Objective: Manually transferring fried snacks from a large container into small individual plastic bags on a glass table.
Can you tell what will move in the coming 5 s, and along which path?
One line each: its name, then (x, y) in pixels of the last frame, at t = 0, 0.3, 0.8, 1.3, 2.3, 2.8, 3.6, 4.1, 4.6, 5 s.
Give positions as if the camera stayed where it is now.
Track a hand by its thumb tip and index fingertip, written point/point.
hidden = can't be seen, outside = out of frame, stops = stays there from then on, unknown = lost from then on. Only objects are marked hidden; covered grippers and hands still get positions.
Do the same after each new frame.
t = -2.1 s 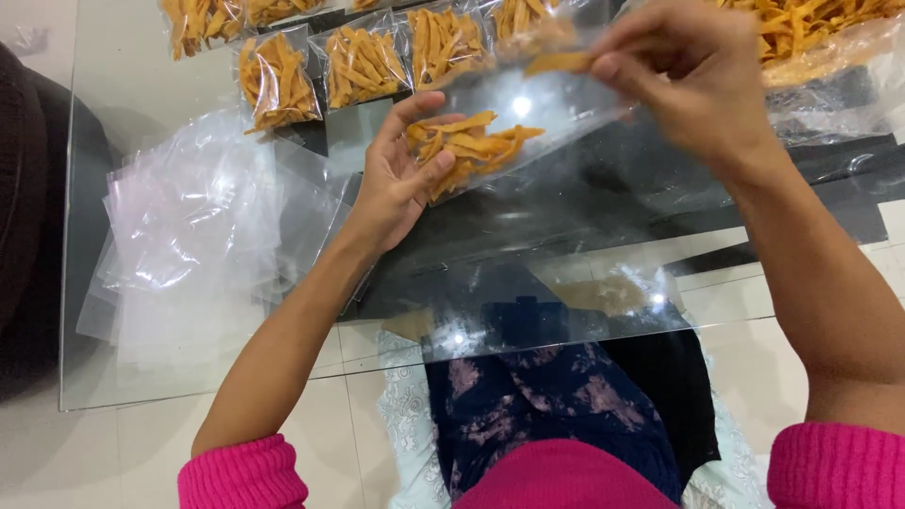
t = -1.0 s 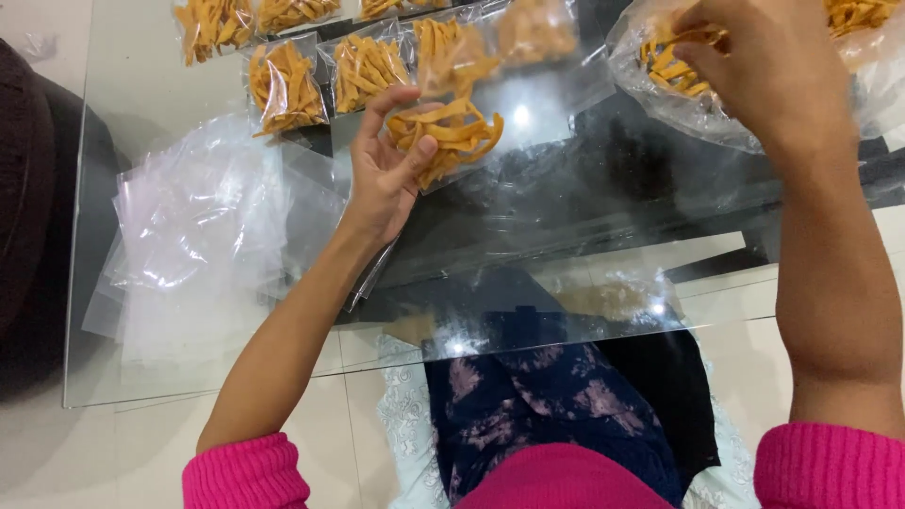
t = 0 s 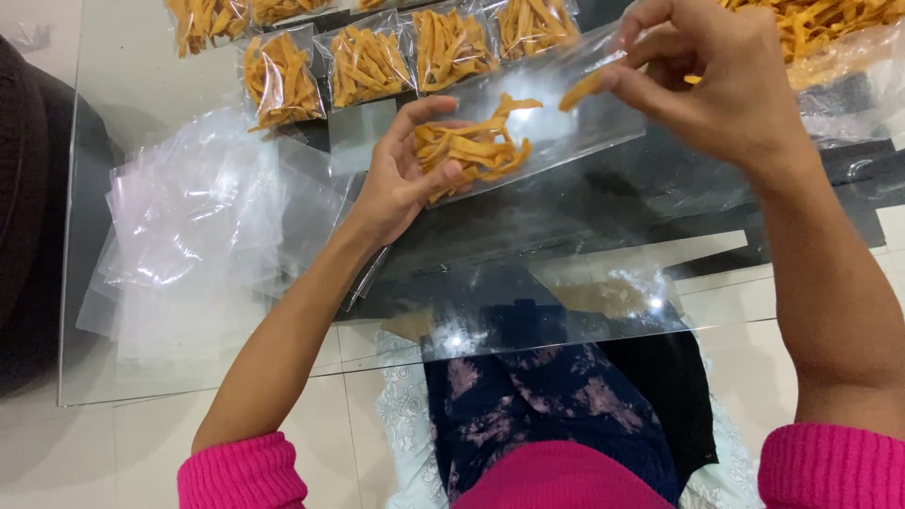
small clear plastic bag of snack strips: (509, 130) (506, 135) (424, 72) (443, 89) (483, 123) (486, 130) (479, 121) (503, 136) (533, 107) (503, 134)
fried yellow snack strip: (583, 89) (556, 121) hidden hidden hidden hidden hidden hidden hidden hidden
fried yellow snack strip: hidden hidden hidden hidden (557, 112) (531, 131) (516, 131) hidden hidden hidden
fried yellow snack strip: hidden hidden hidden hidden hidden hidden (643, 33) (536, 86) hidden hidden
left hand: (458, 167)/(450, 109) (458, 169)/(453, 110) (392, 109)/(360, 67) (404, 119)/(390, 105) (441, 144)/(423, 117) (460, 164)/(447, 117) (443, 148)/(426, 98) (464, 174)/(453, 109) (471, 171)/(459, 109) (479, 172)/(475, 129)
right hand: (601, 78)/(621, 54) (603, 98)/(564, 82) (714, 35)/(725, 30) (710, 55)/(709, 51) (589, 95)/(574, 77) (599, 116)/(560, 101) (671, 27)/(656, 33) (594, 84)/(562, 73) (610, 68)/(610, 70) (607, 87)/(586, 69)

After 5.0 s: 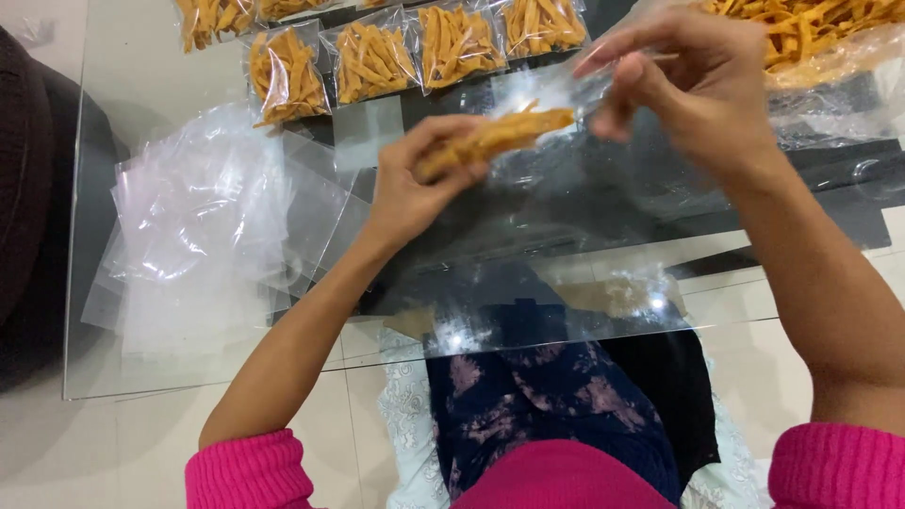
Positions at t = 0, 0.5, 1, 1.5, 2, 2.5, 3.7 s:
small clear plastic bag of snack strips: (509, 130) (465, 94) (479, 103) (493, 115) (512, 123) (481, 97) (490, 112)
fried yellow snack strip: hidden hidden hidden (592, 85) (573, 98) (503, 75) (512, 104)
left hand: (485, 168)/(481, 125) (407, 108)/(375, 64) (392, 104)/(391, 79) (413, 111)/(421, 100) (477, 165)/(427, 93) (458, 152)/(424, 75) (449, 141)/(421, 75)
right hand: (616, 83)/(594, 65) (699, 33)/(705, 36) (747, 32)/(730, 17) (615, 92)/(632, 67) (592, 110)/(616, 84) outside/(671, 29) (728, 8)/(736, 11)

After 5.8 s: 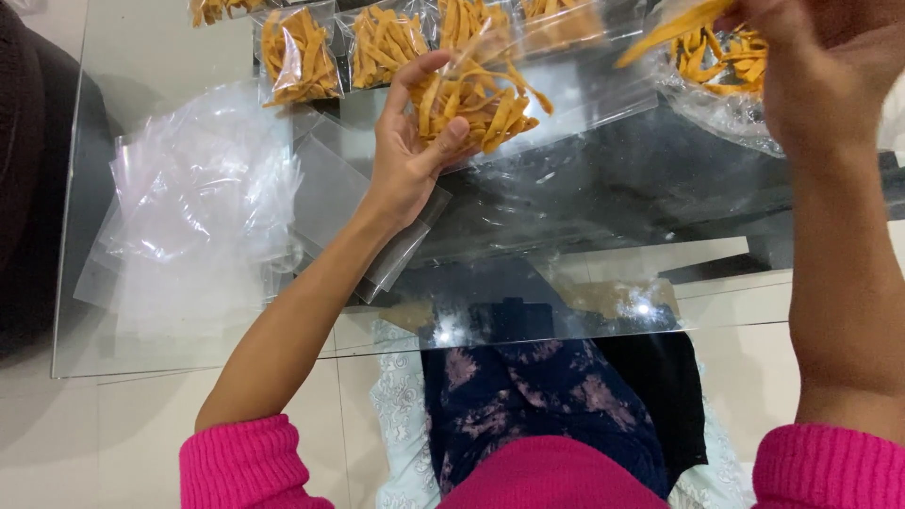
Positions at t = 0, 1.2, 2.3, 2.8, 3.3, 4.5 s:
small clear plastic bag of snack strips: (506, 93) (514, 100) (496, 102) (498, 111) (493, 112) (506, 108)
left hand: (464, 125)/(444, 64) (483, 138)/(419, 47) (469, 122)/(446, 78) (473, 122)/(452, 76) (472, 124)/(451, 78) (466, 134)/(456, 81)

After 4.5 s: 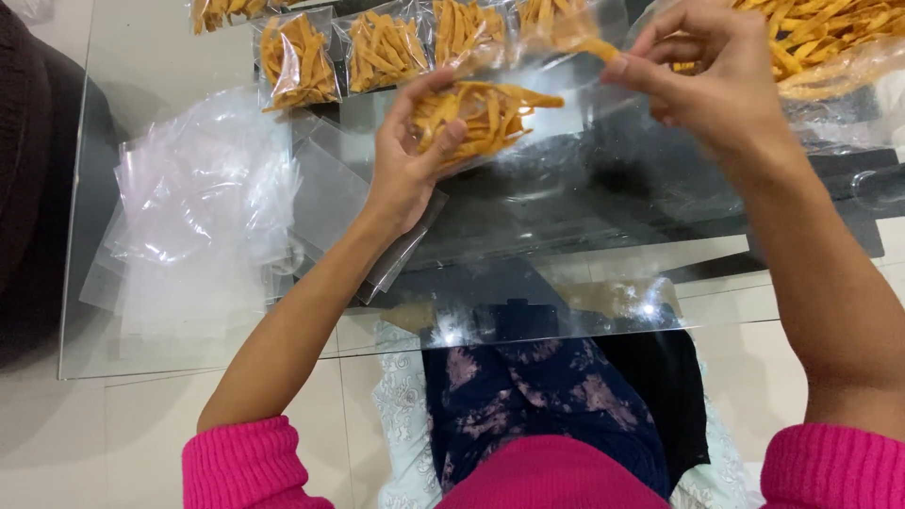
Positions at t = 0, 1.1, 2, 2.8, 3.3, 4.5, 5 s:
small clear plastic bag of snack strips: (502, 106) (477, 76) (492, 93) (485, 91) (496, 93) (542, 113) (559, 155)
fried yellow snack strip: hidden hidden hidden hidden (676, 42) (603, 77) hidden
left hand: (462, 132)/(452, 80) (445, 110)/(425, 74) (458, 125)/(437, 79) (457, 114)/(430, 73) (470, 121)/(445, 81) (507, 162)/(504, 100) (510, 166)/(499, 103)
right hand: (603, 68)/(634, 67) (700, 42)/(701, 39) (667, 62)/(681, 82) (730, 27)/(736, 13) (688, 55)/(707, 41) (645, 151)/(650, 110) (666, 88)/(652, 91)

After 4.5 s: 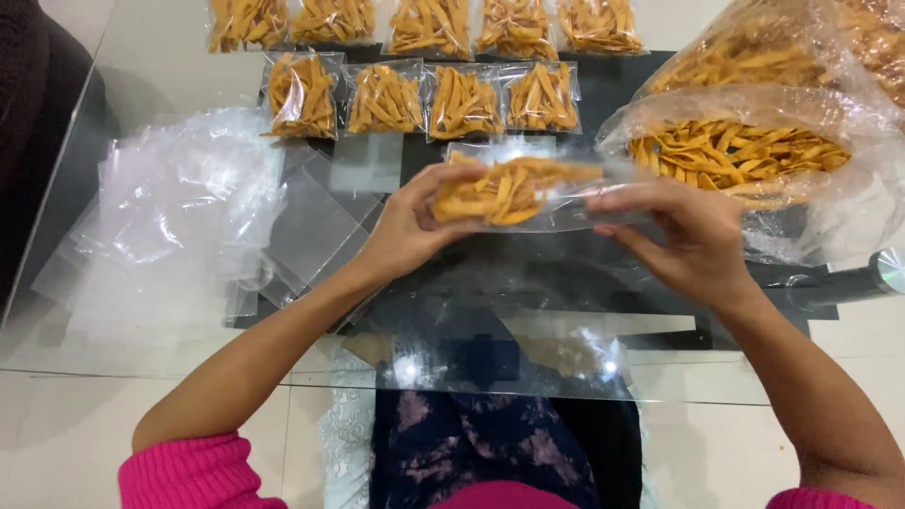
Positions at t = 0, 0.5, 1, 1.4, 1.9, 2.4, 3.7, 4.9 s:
small clear plastic bag of snack strips: (516, 191) (526, 229) (538, 226) (489, 172) (492, 179) (495, 176) (521, 240) (481, 155)
left hand: (480, 227)/(484, 173) (481, 232)/(479, 175) (486, 241)/(472, 176) (434, 172)/(411, 128) (433, 172)/(419, 132) (435, 172)/(422, 133) (481, 248)/(472, 164) (442, 197)/(404, 129)
right hand: (600, 239)/(606, 207) (622, 191)/(612, 189) (641, 184)/(630, 180) (699, 162)/(704, 131) (676, 159)/(687, 148) (691, 153)/(686, 155) (587, 246)/(569, 234) (679, 168)/(677, 160)

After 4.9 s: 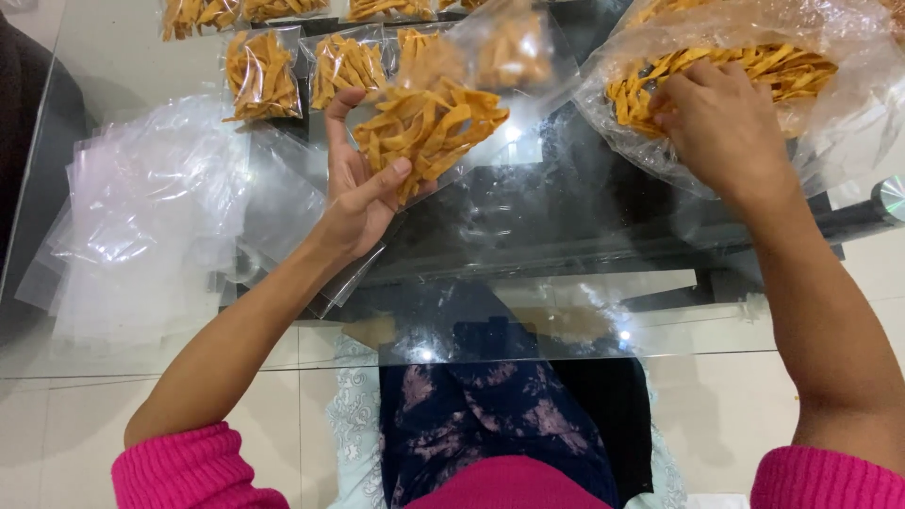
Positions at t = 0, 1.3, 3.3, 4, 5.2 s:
small clear plastic bag of snack strips: (445, 116) (489, 164) (433, 150) (428, 138) (435, 133)
left hand: (408, 165)/(362, 96) (447, 196)/(390, 96) (453, 223)/(457, 163) (426, 180)/(393, 103) (398, 157)/(373, 92)
right hand: (664, 114)/(662, 106) (591, 138)/(603, 125) (472, 85)/(471, 63) (501, 130)/(471, 137) (440, 102)/(449, 107)

